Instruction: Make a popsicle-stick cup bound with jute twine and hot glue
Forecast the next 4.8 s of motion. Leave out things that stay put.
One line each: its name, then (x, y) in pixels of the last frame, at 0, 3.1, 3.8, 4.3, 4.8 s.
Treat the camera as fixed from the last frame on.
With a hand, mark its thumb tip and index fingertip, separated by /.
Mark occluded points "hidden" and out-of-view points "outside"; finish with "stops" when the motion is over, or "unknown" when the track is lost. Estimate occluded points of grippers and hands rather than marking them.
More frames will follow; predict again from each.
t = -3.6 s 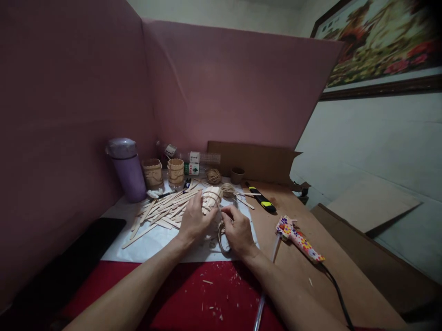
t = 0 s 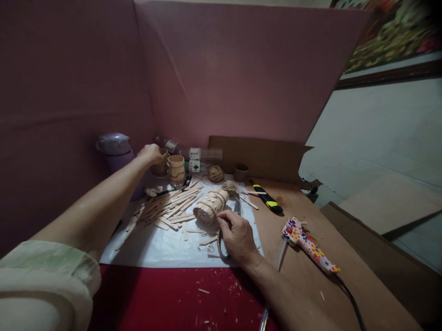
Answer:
short piece of jute twine: (215, 213) (232, 205) (236, 202) (237, 200) (233, 198)
left hand: (167, 162)/(161, 157) (222, 212)/(214, 196) (216, 202)/(217, 193) (204, 194)/(211, 196) (211, 206)/(210, 200)
right hand: (221, 218)/(215, 220) (235, 205)/(231, 208) (237, 205)/(237, 203) (240, 204)/(237, 206) (236, 205)/(235, 211)

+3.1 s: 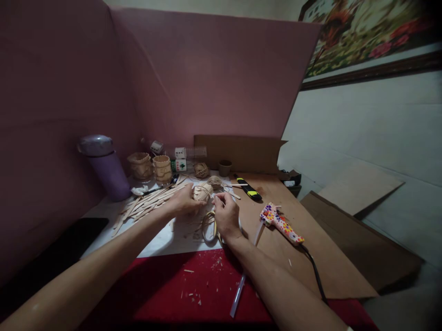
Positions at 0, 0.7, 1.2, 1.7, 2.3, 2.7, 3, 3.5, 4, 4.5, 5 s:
twine-bound popsicle-stick cup: (202, 195) (195, 190) (191, 193) (187, 193) (189, 196) (190, 196) (190, 197) (193, 200) (191, 200) (192, 201) (186, 196)
short piece of jute twine: (214, 196) (216, 192) (217, 190) (213, 188) (208, 193) (205, 199) (206, 200) (202, 204) (200, 205) (200, 205) (203, 201)
left hand: (206, 204)/(199, 190) (197, 193)/(200, 187) (187, 187)/(195, 189) (191, 195)/(192, 192) (200, 200)/(192, 189) (196, 197)/(194, 190) (186, 186)/(200, 194) (189, 190)/(202, 191) (192, 192)/(198, 195) (196, 199)/(197, 195) (190, 194)/(193, 192)
right hand: (216, 196)/(214, 199) (216, 194)/(217, 193) (219, 193)/(217, 196) (215, 194)/(216, 200) (210, 198)/(210, 203) (206, 200)/(207, 206) (209, 200)/(210, 207) (204, 204)/(205, 211) (204, 205)/(205, 211) (203, 205)/(204, 211) (206, 201)/(206, 205)

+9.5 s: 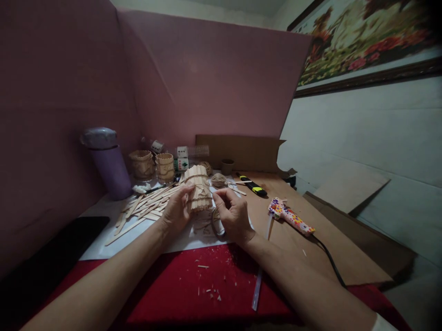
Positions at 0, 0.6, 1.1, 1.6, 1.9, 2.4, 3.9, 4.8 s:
left hand: (197, 186)/(203, 183) (196, 188)/(205, 183) (196, 188)/(204, 185) (193, 185)/(198, 182) (203, 189)/(202, 184) stops

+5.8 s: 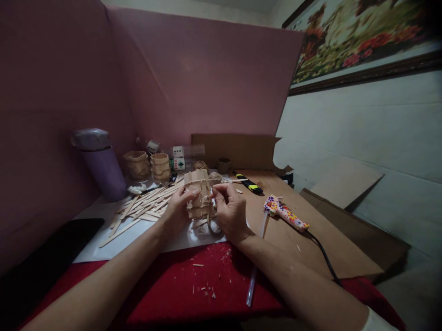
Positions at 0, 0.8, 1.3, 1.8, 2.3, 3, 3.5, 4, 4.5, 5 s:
twine-bound popsicle-stick cup: (198, 193) (200, 196) (200, 196) (200, 196) (198, 196) (203, 199) (200, 196) (201, 198) stops
left hand: (201, 191)/(201, 184) (206, 193)/(202, 186) (206, 192)/(202, 185) (206, 193)/(201, 186) (204, 192)/(198, 184) (210, 193)/(205, 189) (203, 191)/(205, 191) (204, 188)/(207, 188) (207, 192)/(210, 189) (207, 191)/(210, 190)
right hand: (215, 190)/(211, 190) (211, 192)/(208, 196) (208, 195)/(206, 195) (213, 195)/(206, 196) (211, 190)/(211, 190) (214, 187)/(213, 190) (219, 182)/(214, 183) (208, 186)/(200, 185) (207, 188)/(204, 193) (208, 191)/(205, 193)

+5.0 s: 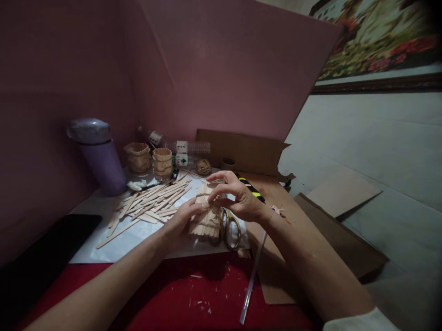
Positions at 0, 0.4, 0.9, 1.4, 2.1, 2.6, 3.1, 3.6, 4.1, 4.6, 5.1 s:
left hand: (213, 205)/(215, 199) (213, 205)/(214, 199) (213, 203)/(214, 197) (212, 202)/(212, 196) (213, 203)/(211, 194) (208, 198)/(212, 198) (214, 206)/(209, 195) (206, 194)/(216, 200) (213, 205)/(215, 199) stops

